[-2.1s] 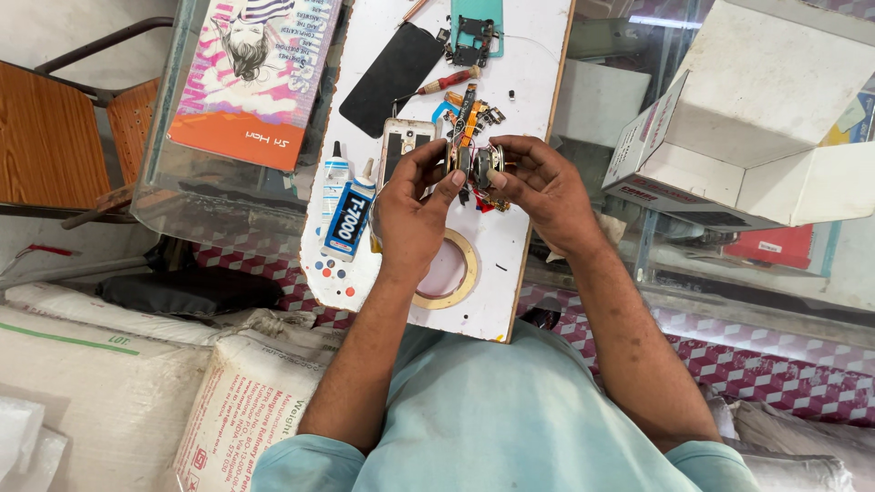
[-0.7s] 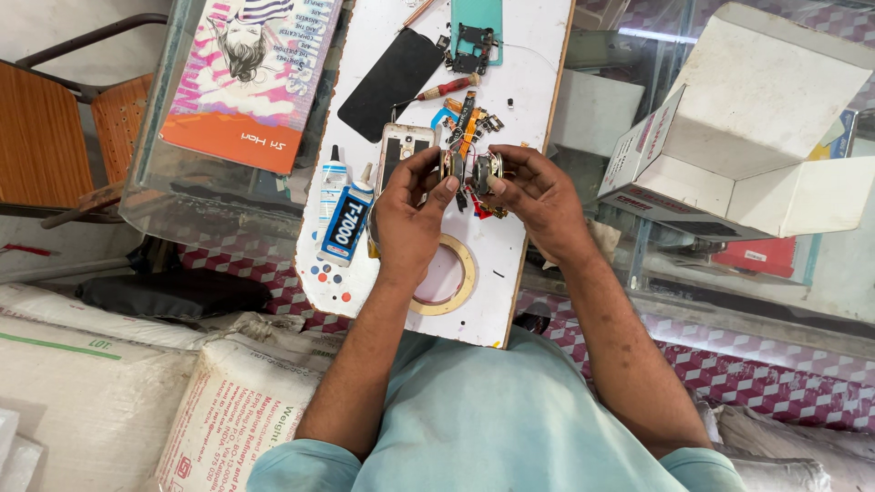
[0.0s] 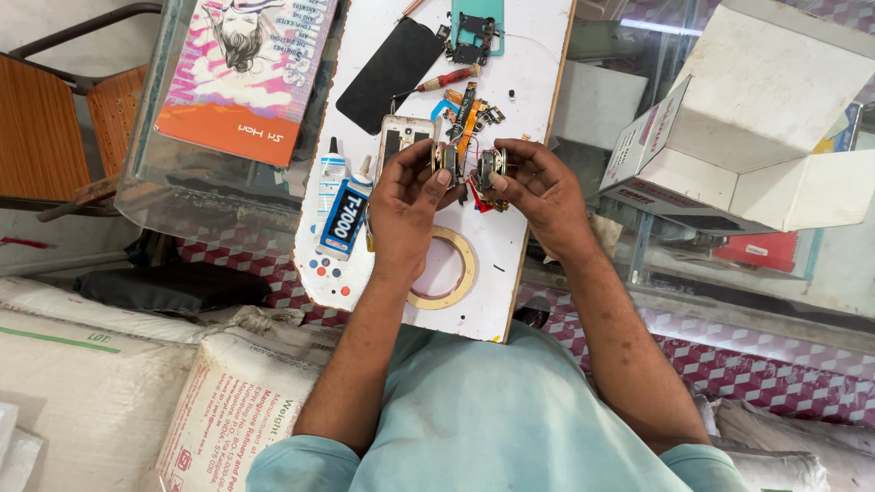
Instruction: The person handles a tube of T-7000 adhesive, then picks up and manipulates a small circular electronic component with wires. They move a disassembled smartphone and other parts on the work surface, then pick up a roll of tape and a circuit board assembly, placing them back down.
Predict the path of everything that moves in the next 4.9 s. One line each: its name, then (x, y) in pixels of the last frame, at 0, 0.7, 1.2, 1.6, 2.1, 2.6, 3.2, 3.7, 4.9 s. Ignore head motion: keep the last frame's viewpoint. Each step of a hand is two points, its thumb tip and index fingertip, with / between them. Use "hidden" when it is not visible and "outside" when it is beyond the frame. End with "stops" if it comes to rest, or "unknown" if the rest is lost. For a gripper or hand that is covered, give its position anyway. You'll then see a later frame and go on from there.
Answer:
small round speaker with wires: (444, 161) (448, 158) (446, 156) (453, 160) (450, 159) (454, 161) (456, 160) (459, 163) (464, 161)
left hand: (445, 173)/(433, 145) (447, 169)/(436, 143) (448, 173)/(429, 137) (459, 178)/(440, 131) (458, 179)/(440, 132) (460, 178)/(444, 133) (464, 179)/(446, 132) (467, 179)/(451, 134) (470, 178)/(455, 133)
right hand: (498, 180)/(498, 147) (506, 171)/(494, 143) (498, 176)/(497, 134) (505, 168)/(503, 129) (506, 166)/(501, 131) (505, 171)/(498, 136) stops

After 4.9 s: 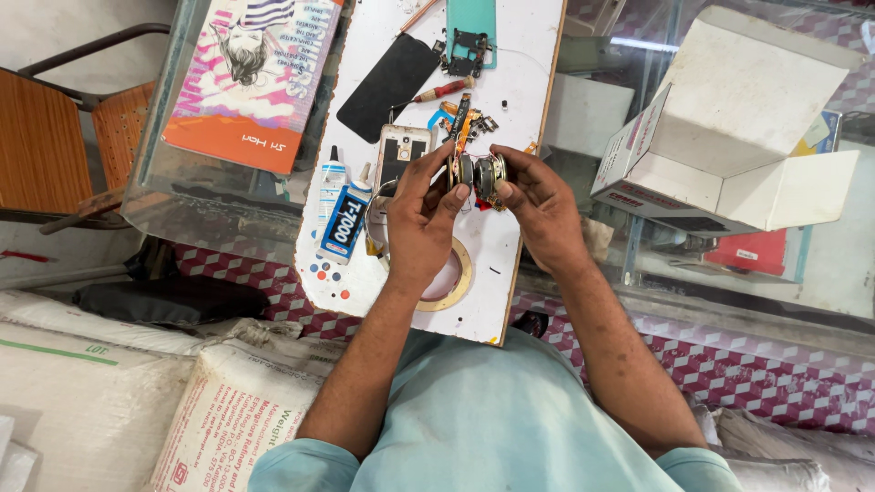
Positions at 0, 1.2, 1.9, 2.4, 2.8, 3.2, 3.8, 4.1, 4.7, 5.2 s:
small round speaker with wires: (461, 171) (465, 175) (460, 179) (451, 171) (441, 171) (462, 185) (467, 186) (459, 180) (453, 179) (452, 178)
small round speaker with wires: (491, 175) (494, 167) (495, 169) (476, 189) (509, 170) (505, 170) (503, 171) (500, 174) (498, 180) (492, 186)
left hand: (467, 187)/(451, 144) (470, 194)/(456, 150) (465, 195)/(452, 155) (455, 186)/(438, 148) (448, 187)/(429, 149) (465, 198)/(453, 161) (470, 201)/(459, 165) (461, 194)/(449, 160) (455, 191)/(441, 160) (452, 188)/(441, 159)
right hand: (502, 185)/(496, 151) (506, 178)/(502, 144) (502, 181)/(504, 145) (483, 206)/(486, 164) (515, 178)/(519, 147) (511, 182)/(517, 149) (509, 183)/(515, 149) (506, 185)/(512, 151) (504, 190)/(508, 154) (497, 199)/(502, 162)

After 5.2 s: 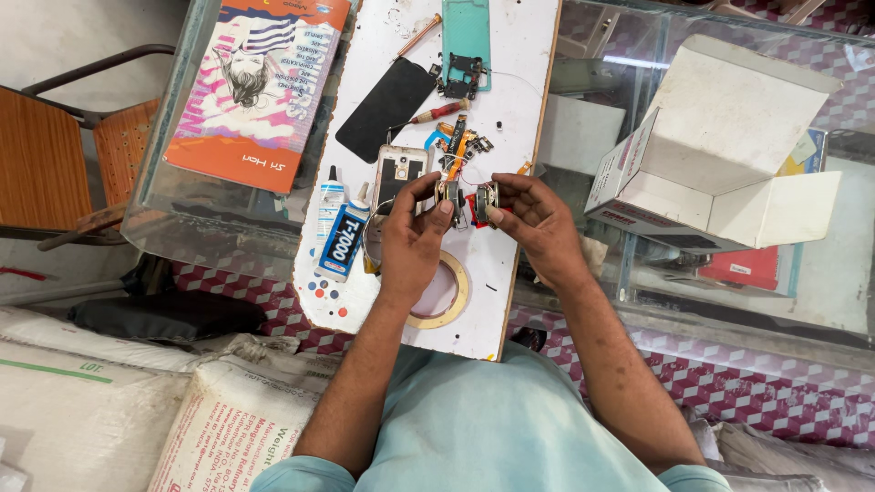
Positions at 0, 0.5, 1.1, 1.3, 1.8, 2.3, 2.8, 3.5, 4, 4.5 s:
left hand: (449, 204)/(438, 177) (453, 208)/(437, 178) (447, 202)/(439, 179) (449, 202)/(440, 179) (458, 206)/(444, 181) (463, 207)/(447, 182) stops

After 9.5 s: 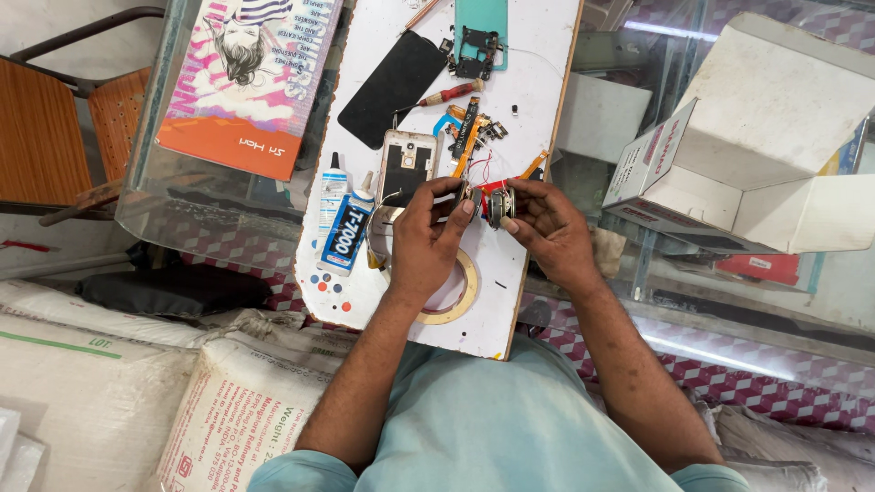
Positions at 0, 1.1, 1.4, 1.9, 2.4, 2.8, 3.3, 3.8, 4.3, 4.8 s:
small round speaker with wires: (470, 200) (466, 204) (466, 203) (468, 207) (464, 208) (458, 210) (452, 228) (437, 228) (452, 237) (456, 239)
small round speaker with wires: (500, 205) (500, 205) (499, 205) (498, 206) (497, 207) (491, 210) (493, 238) (526, 239) (482, 253) (474, 260)
left hand: (471, 204)/(458, 184) (461, 197)/(456, 183) (463, 199)/(456, 183) (469, 203)/(460, 187) (475, 209)/(462, 189) (466, 207)/(464, 188) (471, 243)/(463, 202) (438, 220)/(439, 200) (432, 222)/(456, 213) (446, 233)/(455, 207)
right hand: (507, 224)/(512, 182) (505, 224)/(511, 184) (505, 224)/(511, 184) (504, 225)/(510, 183) (503, 227)/(510, 184) (494, 236)/(504, 185) (498, 267)/(509, 213) (528, 261)/(543, 216) (484, 280)/(498, 228) (474, 286)/(489, 241)

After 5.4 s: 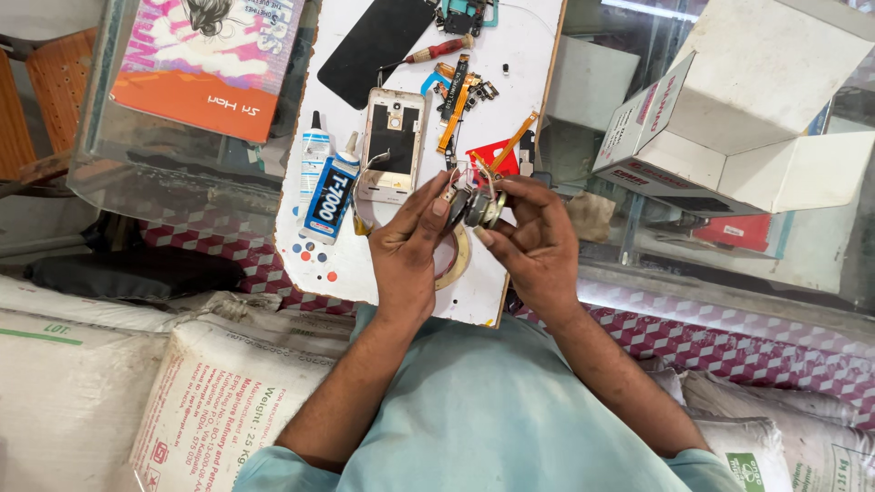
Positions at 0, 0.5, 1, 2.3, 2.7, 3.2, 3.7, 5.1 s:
small round speaker with wires: (455, 204) (449, 195) (452, 198) (446, 191) (431, 188) (428, 182) (454, 185) (473, 204)
small round speaker with wires: (484, 210) (473, 206) (480, 211) (473, 213) (465, 211) (466, 211) (514, 207) (498, 222)
left hand: (441, 202)/(444, 176) (439, 200)/(435, 169) (463, 214)/(453, 170) (447, 191)/(440, 157) (423, 188)/(414, 156) (415, 177)/(431, 170) (433, 182)/(443, 153) (459, 208)/(463, 176)
right hand: (482, 235)/(506, 187) (469, 232)/(485, 185) (475, 236)/(494, 191) (458, 243)/(494, 206) (446, 244)/(485, 206) (452, 250)/(490, 212) (506, 232)/(546, 205) (492, 246)/(526, 216)

